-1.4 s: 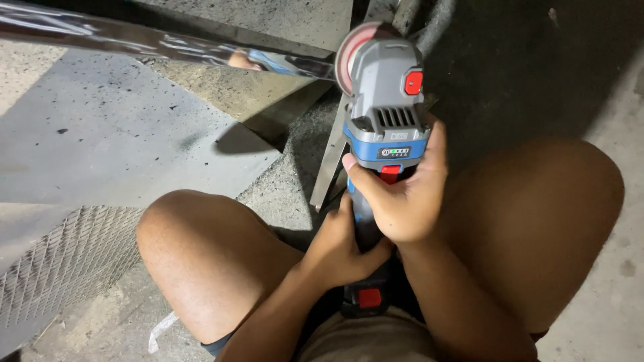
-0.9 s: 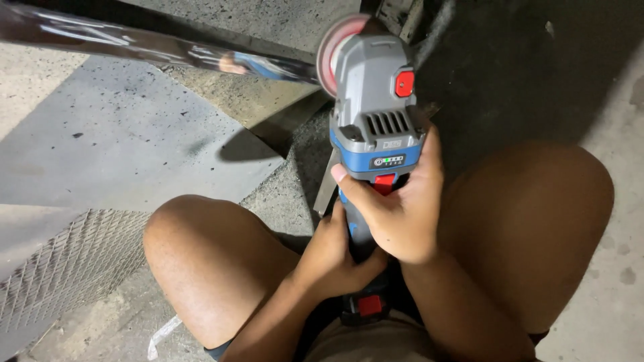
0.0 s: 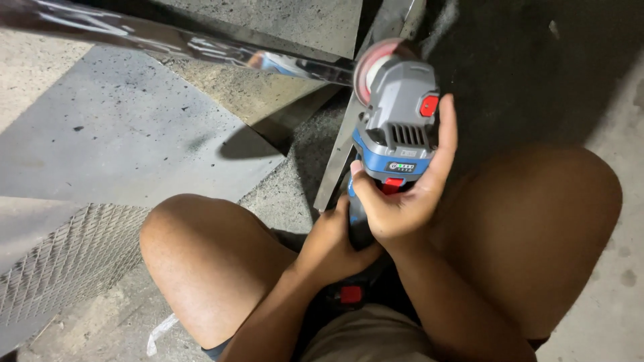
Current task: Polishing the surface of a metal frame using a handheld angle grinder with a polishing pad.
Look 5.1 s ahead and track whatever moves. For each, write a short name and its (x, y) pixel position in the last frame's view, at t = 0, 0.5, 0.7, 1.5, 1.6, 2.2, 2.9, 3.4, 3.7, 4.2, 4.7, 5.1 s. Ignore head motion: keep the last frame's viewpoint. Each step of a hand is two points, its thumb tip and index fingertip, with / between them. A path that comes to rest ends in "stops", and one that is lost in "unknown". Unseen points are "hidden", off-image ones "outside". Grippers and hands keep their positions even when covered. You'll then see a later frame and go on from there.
grey and blue cordless angle grinder: (389, 156) (385, 156) (383, 158) (384, 156) (383, 157) (384, 155) (387, 158) (384, 158) (380, 161) (384, 159) (380, 162) (372, 164)
left hand: (377, 248)/(354, 206) (376, 248)/(355, 206) (376, 248)/(355, 203) (377, 248)/(355, 205) (376, 247)/(353, 206) (375, 247)/(352, 206) (369, 250)/(343, 203) (371, 251)/(345, 200) (368, 250)/(342, 203) (371, 251)/(344, 202) (366, 252)/(340, 201) (367, 251)/(339, 203)
right hand: (360, 171)/(445, 102) (357, 172)/(430, 100) (351, 173)/(428, 101) (349, 171)/(428, 98) (347, 173)/(427, 97) (351, 170)/(428, 96) (345, 168)/(394, 134) (337, 172)/(403, 129) (335, 177)/(397, 128) (341, 174)/(402, 131) (336, 176)/(394, 132) (325, 179)/(387, 129)

